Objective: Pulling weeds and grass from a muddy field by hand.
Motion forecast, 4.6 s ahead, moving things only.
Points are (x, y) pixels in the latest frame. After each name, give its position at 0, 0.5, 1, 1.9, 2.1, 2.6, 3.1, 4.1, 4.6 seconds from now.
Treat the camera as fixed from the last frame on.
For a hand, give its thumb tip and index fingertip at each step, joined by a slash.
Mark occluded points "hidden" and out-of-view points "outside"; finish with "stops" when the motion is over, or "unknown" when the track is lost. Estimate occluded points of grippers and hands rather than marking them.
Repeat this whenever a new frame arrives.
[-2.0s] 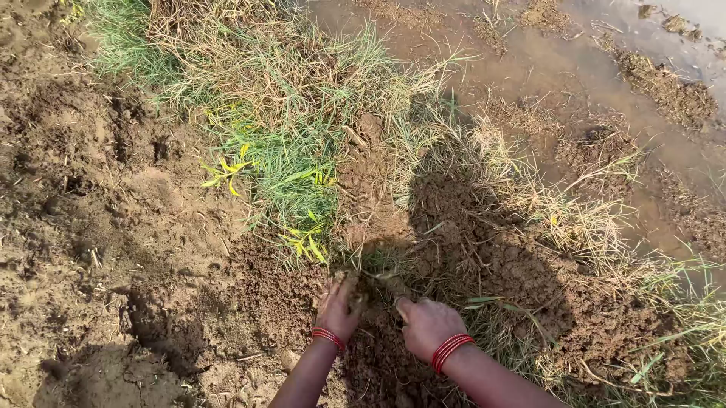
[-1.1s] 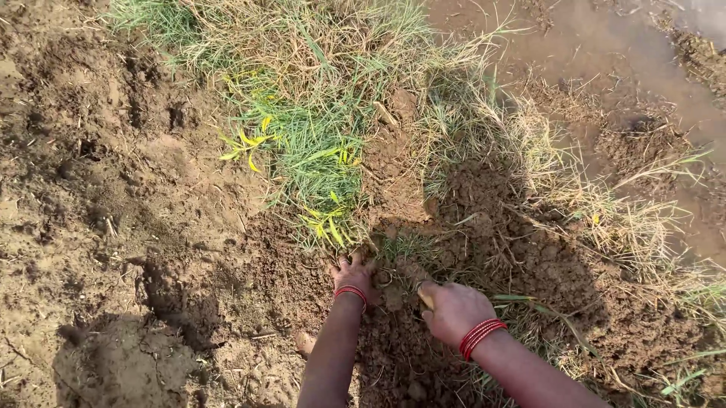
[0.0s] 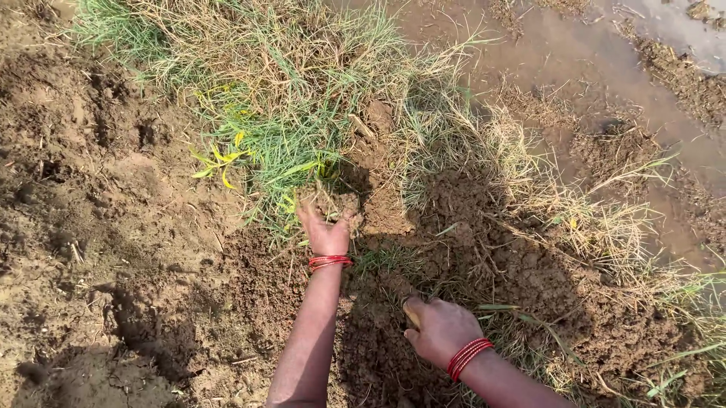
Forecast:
clod of mud: (332, 206) (343, 174) (364, 174) hidden hidden hidden hidden hidden hidden
clod of mud with roots: hidden hidden hidden hidden (317, 274) (329, 265) (356, 271) (350, 273) (412, 216)
left hand: (350, 213)/(301, 196) (360, 194)/(345, 167) (389, 210)/(373, 168) (342, 340)/(326, 304) (347, 294)/(321, 267) (353, 280)/(342, 260) (382, 323)/(380, 290) (359, 277)/(339, 275) (426, 241)/(427, 223)
right hand: (409, 336)/(413, 310) (412, 339)/(418, 314) (415, 335)/(418, 318) (418, 324)/(413, 304) (417, 318)/(409, 298) (418, 313)/(410, 295) (410, 308)/(408, 289) (420, 319)/(409, 301) (424, 323)/(417, 305)

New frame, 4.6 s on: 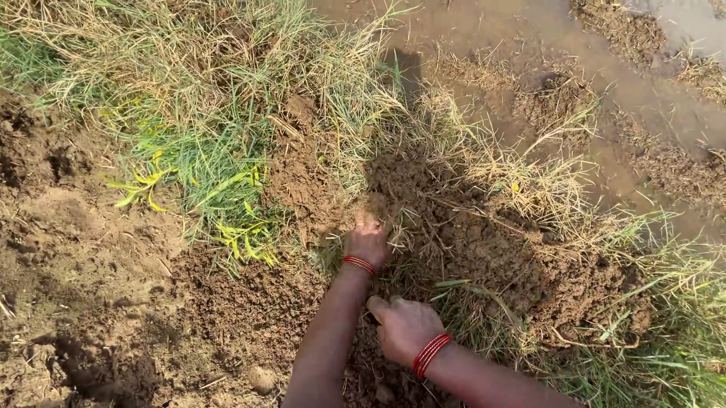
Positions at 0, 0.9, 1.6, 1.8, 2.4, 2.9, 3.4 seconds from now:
clod of mud with roots: hidden hidden (278, 301) (282, 302) (368, 222) (422, 214) hidden
left hand: (386, 239)/(385, 220) (306, 295)/(279, 280) (309, 327)/(288, 298) (306, 330)/(296, 305) (383, 250)/(372, 231) (440, 254)/(435, 217) (303, 307)/(292, 290)
right hand: (388, 328)/(380, 310) (386, 320)/(375, 305) (385, 326)/(376, 308) (386, 326)/(375, 311) (386, 323)/(373, 309) (390, 328)/(390, 323) (384, 333)/(372, 310)

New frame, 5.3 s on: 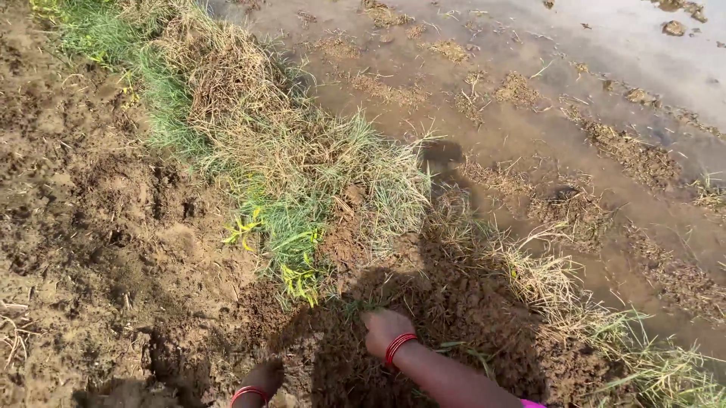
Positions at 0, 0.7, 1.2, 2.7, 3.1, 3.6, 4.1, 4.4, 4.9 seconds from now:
wooden-handled weeding tool: (366, 315) (381, 344) (388, 351) (357, 290) (312, 281) (329, 288) (311, 304) (318, 309) (315, 297)
left hand: (282, 371)/(283, 365) (320, 370)/(323, 368) (276, 370)/(275, 371) (247, 324)/(240, 300) (241, 324)/(233, 296) (244, 318)/(246, 310) (290, 320)/(288, 311) (270, 320)/(263, 315) (271, 310)/(268, 304)
right hand: (374, 333)/(365, 318) (387, 361)/(381, 350) (392, 361)/(396, 362) (365, 311)/(372, 288) (313, 300)/(321, 283) (328, 301)/(331, 287) (309, 313)/(308, 305) (314, 317)/(312, 311) (313, 305)/(315, 296)

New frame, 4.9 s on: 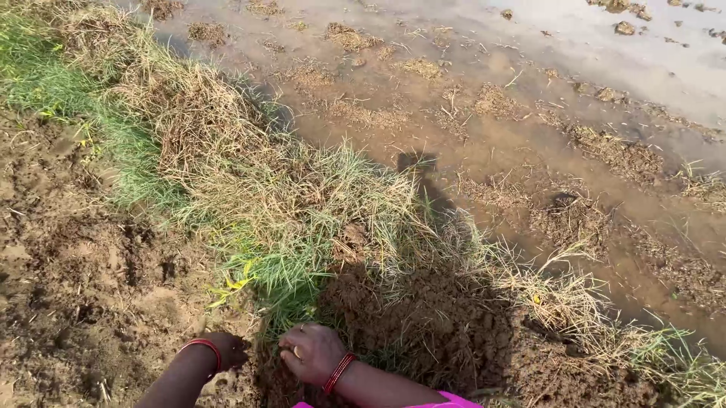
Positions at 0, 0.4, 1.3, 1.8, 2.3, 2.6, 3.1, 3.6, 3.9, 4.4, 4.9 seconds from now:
wooden-handled weeding tool: (288, 347) (303, 339) (305, 343) (312, 348) (291, 338) (320, 346) (306, 338) (305, 333) (318, 337) (307, 336) (292, 329)
clod of mud: hidden hidden hidden hidden (251, 293) (255, 307) (267, 308) (302, 237) (320, 252) (316, 244) hidden
left hand: (245, 362)/(242, 354) (261, 335)/(264, 302) (270, 317)/(263, 279) (272, 326)/(279, 287) (268, 334)/(275, 304) (265, 355)/(280, 316) (274, 334)/(282, 312) (305, 271)/(312, 245) (321, 269)/(328, 255) (320, 264)/(331, 252) (296, 247)/(306, 223)
right hand: (287, 356)/(287, 345) (310, 352)/(317, 336) (306, 368)/(310, 337) (316, 373)/(322, 346) (301, 368)/(306, 336) (325, 373)/(332, 350) (301, 356)/(310, 339) (296, 357)/(309, 346) (299, 367)/(320, 346) (287, 361)/(312, 344) (280, 352)/(296, 337)

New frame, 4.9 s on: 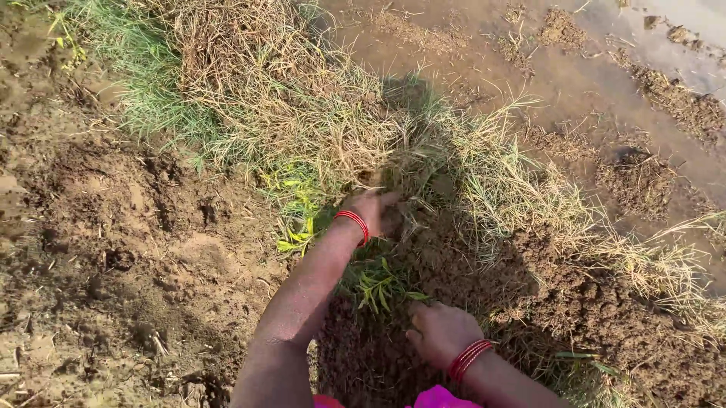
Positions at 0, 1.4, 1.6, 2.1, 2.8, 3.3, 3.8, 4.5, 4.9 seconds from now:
wooden-handled weeding tool: (415, 309) (419, 310) (417, 307) (417, 311) (418, 310) (416, 313) (438, 354) (380, 324) (367, 320)
left hand: (388, 216)/(397, 189) (319, 266)/(333, 250) (318, 307)/(331, 272) (312, 283)/(334, 264) (406, 246)/(412, 219) (402, 241)/(407, 219) (358, 258)/(362, 234) (313, 306)/(286, 287) (312, 311)/(287, 274)
right hand: (410, 335)/(418, 317) (417, 330)/(425, 311) (415, 328)/(422, 308) (411, 329)/(422, 307) (407, 333)/(418, 307) (405, 335)/(416, 310) (439, 370)/(441, 346) (417, 364)/(408, 335) (398, 369)/(382, 332)

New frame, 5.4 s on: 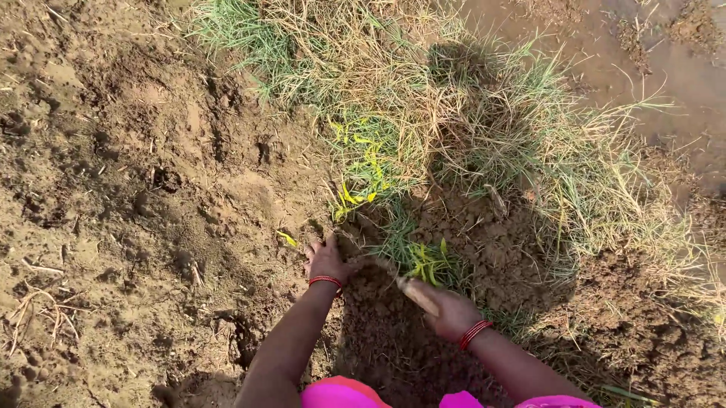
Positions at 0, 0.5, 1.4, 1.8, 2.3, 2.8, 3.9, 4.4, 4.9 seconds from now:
wooden-handled weeding tool: (403, 283) (443, 317) (420, 311) (444, 328) (434, 290) (431, 249) (443, 295) (444, 293) (442, 289)
large lump of mud: hidden hidden (374, 232) (339, 211) (368, 238) (389, 260) (357, 236) (418, 185) (407, 169)
left hand: (360, 271)/(333, 234) (358, 261)/(350, 226) (395, 236)/(344, 214) (353, 224)/(334, 205) (356, 228)/(363, 227) (381, 252)/(375, 234) (350, 258)/(361, 242) (425, 219)/(407, 174) (425, 178)/(421, 168)
right hand: (424, 321)/(412, 283) (477, 364)/(474, 333) (435, 369)/(432, 330) (491, 388)/(486, 352) (485, 338)/(466, 315) (467, 297)/(461, 276) (461, 339)/(459, 305) (459, 335)/(458, 309) (456, 336)/(454, 308)

